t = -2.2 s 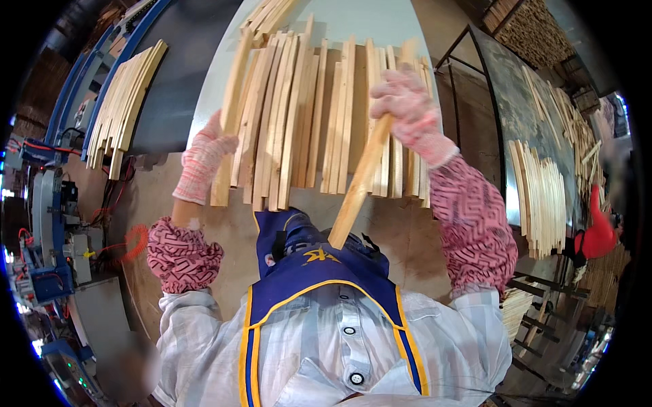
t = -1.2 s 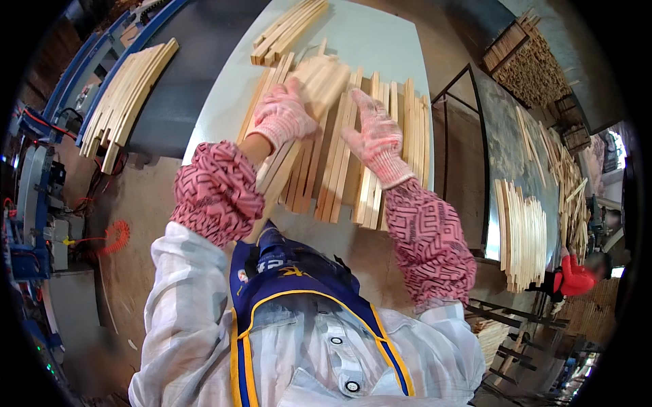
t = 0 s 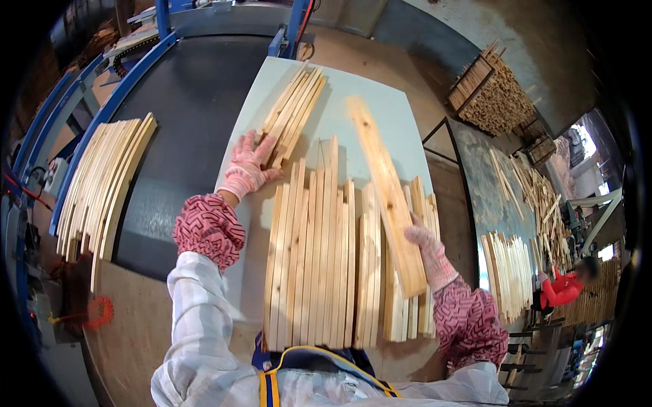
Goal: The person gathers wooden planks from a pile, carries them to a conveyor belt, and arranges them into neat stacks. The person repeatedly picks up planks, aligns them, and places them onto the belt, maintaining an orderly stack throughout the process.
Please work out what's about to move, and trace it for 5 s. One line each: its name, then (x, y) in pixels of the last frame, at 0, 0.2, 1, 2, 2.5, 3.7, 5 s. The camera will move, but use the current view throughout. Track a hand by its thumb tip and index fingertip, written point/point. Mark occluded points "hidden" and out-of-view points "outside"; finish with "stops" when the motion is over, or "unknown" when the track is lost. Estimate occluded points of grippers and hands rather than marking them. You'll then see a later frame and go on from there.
large bundle of wooden planks: (326, 259) (326, 259) (326, 259) (326, 259) (340, 284) (396, 145) (333, 239)
small bunch of short wooden planks: (387, 193) (369, 124) (345, 132) stops
left hand: (276, 172)/(269, 139) (287, 154)/(283, 128) (250, 166)/(236, 148) (251, 256)/(240, 239) (271, 239)/(246, 228) (321, 155)/(315, 112) (273, 256)/(258, 233)
right hand: (407, 232)/(404, 216) (381, 144)/(394, 143) (442, 206)/(445, 198) (424, 243)/(423, 235) (402, 251)/(406, 233) (473, 179)/(470, 159) (422, 278)/(417, 269)

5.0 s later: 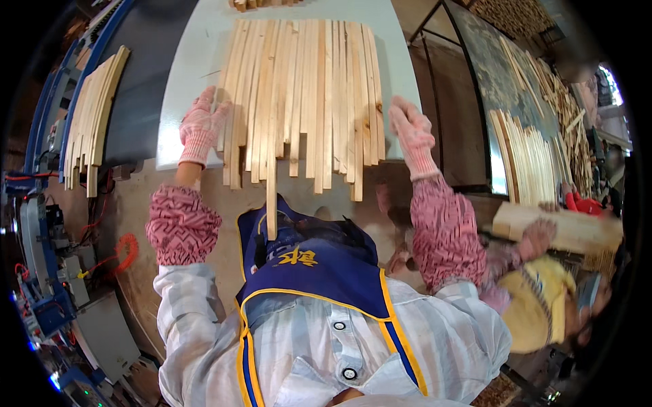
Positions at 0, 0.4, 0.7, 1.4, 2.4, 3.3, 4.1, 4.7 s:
large bundle of wooden planks: (301, 97) (301, 97) (301, 97) (301, 97) (301, 97) (302, 107) (273, 104) (273, 104)
handful of wooden planks: hidden hidden hidden (344, 88) (350, 3) (383, 96) (349, 108) (331, 95)
left hand: (223, 108)/(211, 93) (283, 112)/(280, 84) (298, 115)/(296, 88) (366, 89)/(319, 64) (285, 95)/(271, 70) (232, 126)/(216, 109) (267, 188)/(275, 184) (273, 195)/(253, 159)
right hand: (389, 111)/(386, 107) (328, 218)/(320, 211) (332, 215)/(330, 199) (362, 176)/(354, 155) (368, 26)/(364, 26) (390, 90)/(410, 81) (350, 86)/(369, 80) (274, 74)/(292, 66)

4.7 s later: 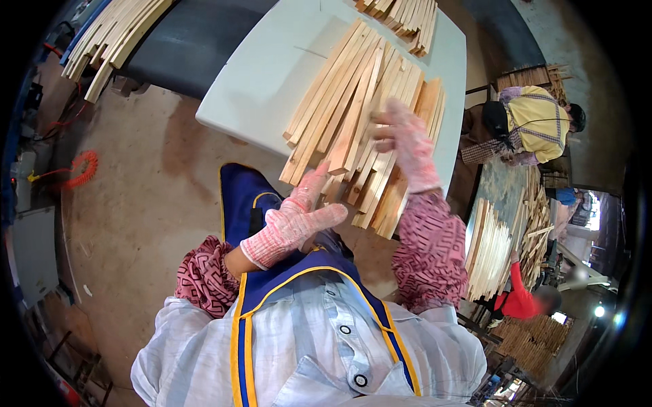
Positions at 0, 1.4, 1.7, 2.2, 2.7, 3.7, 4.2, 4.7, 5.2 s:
large bundle of wooden planks: (359, 117) (359, 117) (359, 117) (359, 117) (359, 117) (359, 117) (375, 134) (362, 122) (347, 114)
handful of wooden planks: (416, 153) (452, 140) (435, 163) (430, 171) (426, 166) (440, 177) (457, 174) (413, 152) (409, 149)
bunch of long wooden planks: hidden hidden hidden hidden hidden hidden (341, 95) (325, 83) (308, 81)
left hand: (333, 212)/(320, 165) (299, 217)/(297, 209) (322, 229)/(320, 228) (313, 221)/(310, 208) (358, 142)/(358, 146) (411, 98)/(412, 104) (329, 106)/(308, 87) (314, 117)/(300, 76) (377, 153)/(389, 115)
right hand: (389, 106)/(391, 101) (436, 153)/(431, 145) (427, 177)/(422, 171) (422, 184)/(413, 176) (418, 187)/(413, 180) (437, 238)/(441, 198) (452, 193)/(450, 186) (407, 172)/(406, 162) (406, 167)/(406, 157)

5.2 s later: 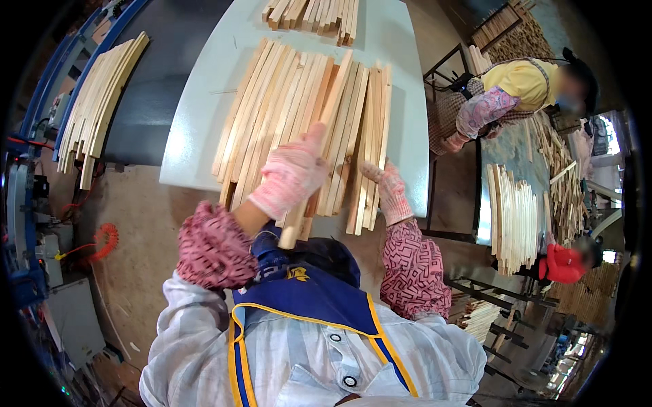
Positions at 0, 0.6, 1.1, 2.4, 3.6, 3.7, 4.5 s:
large bundle of wooden planks: (285, 127) (285, 127) (285, 127) (285, 127) (285, 127) (285, 127) (293, 143)
handful of wooden planks: (372, 142) (379, 144) (380, 146) (388, 151) (372, 144) (371, 143) (356, 161)
bunch of long wooden planks: (242, 112) (242, 112) (242, 112) (242, 112) (218, 124) (212, 131) (238, 128)
left hand: (320, 162)/(318, 119) (268, 196)/(268, 177) (323, 234)/(321, 238) (292, 184)/(264, 133) (224, 153)/(199, 115) (216, 165)/(191, 124) (251, 149)/(222, 129)
right hand: (366, 163)/(369, 152) (375, 163)/(373, 157) (394, 158)/(380, 156) (385, 173)/(376, 172) (362, 173)/(374, 152) (361, 174)/(373, 152) (348, 195)/(362, 174)

